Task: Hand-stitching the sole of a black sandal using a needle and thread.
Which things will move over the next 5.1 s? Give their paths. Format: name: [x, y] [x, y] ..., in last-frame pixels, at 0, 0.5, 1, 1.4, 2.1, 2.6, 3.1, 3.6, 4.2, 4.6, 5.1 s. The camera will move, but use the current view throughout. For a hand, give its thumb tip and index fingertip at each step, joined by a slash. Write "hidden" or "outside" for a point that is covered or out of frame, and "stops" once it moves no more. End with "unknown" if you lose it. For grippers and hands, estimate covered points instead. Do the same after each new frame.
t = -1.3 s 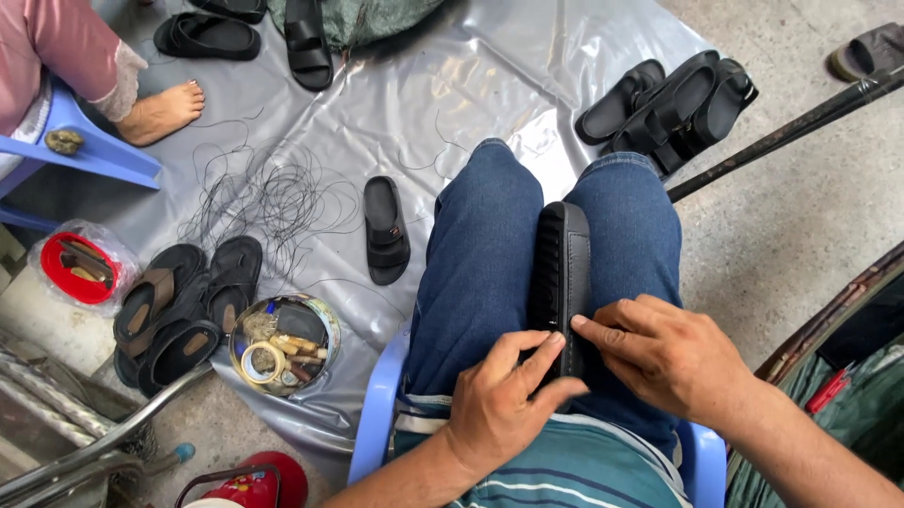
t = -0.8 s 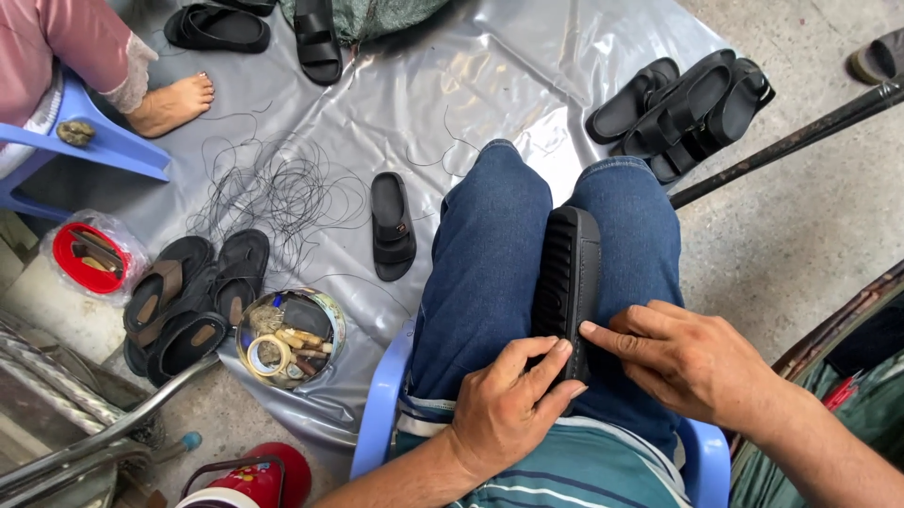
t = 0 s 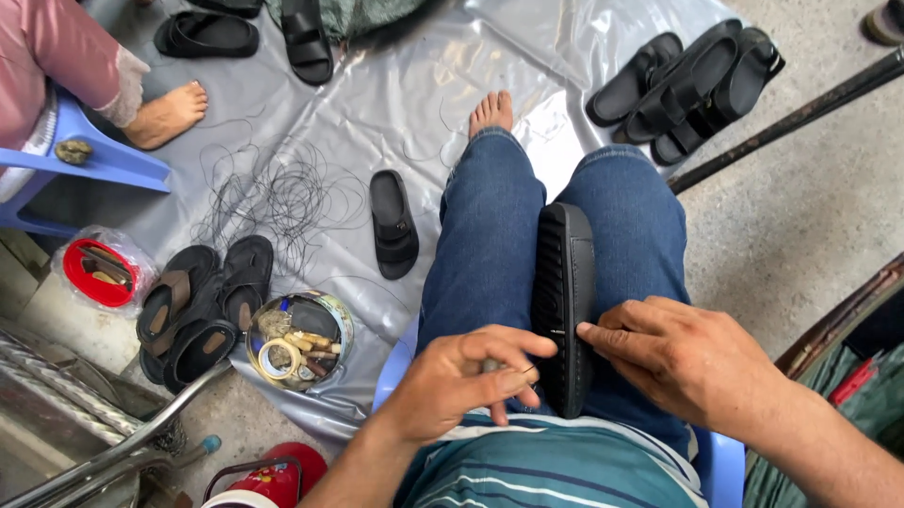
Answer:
stitching needle (awl): [561, 334] [591, 335] [623, 335] [631, 374] outside [613, 327] [608, 324] [586, 330] [574, 334] [567, 337] [558, 340]
black stitching thread: [530, 368] [569, 357] [604, 346] [586, 353] [597, 375] [567, 359] [536, 344] [547, 340] [538, 345] [533, 347] [526, 350]
left hand: [524, 382]/[530, 378] [532, 368]/[586, 320] [589, 367]/[596, 341] [570, 357]/[578, 352] [557, 391]/[566, 384] [534, 468]/[554, 478] [528, 361]/[555, 323] [518, 342]/[508, 310] [576, 372]/[568, 341] [561, 367]/[559, 342] [519, 363]/[526, 357]
right hand: [607, 357]/[578, 332] [611, 374]/[579, 334] [685, 373]/[629, 317] [601, 375]/[594, 380] [810, 262]/[806, 265] [600, 333]/[596, 322] [594, 335]/[593, 325] [637, 355]/[586, 329] [625, 365]/[588, 322] [608, 347]/[574, 324] [623, 349]/[593, 322]

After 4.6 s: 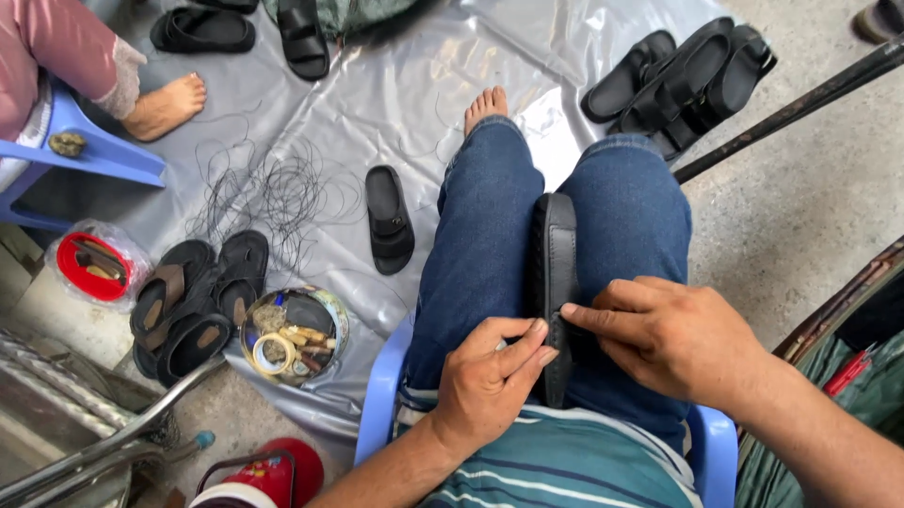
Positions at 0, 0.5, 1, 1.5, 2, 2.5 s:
stitching needle (awl): [556, 321] [548, 324] [588, 316] [626, 307] [620, 326] hidden
black stitching thread: [522, 331] [516, 334] [553, 327] [592, 320] [587, 320] [588, 346]
left hand: [550, 350]/[548, 324] [508, 346]/[516, 341] [535, 332]/[558, 295] [524, 323]/[567, 268] [567, 321]/[574, 315] [553, 364]/[562, 360]
right hand: [597, 331]/[564, 308] [612, 332]/[583, 306] [606, 337]/[576, 306] [701, 337]/[638, 290] [606, 338]/[600, 332] [819, 217]/[795, 232]

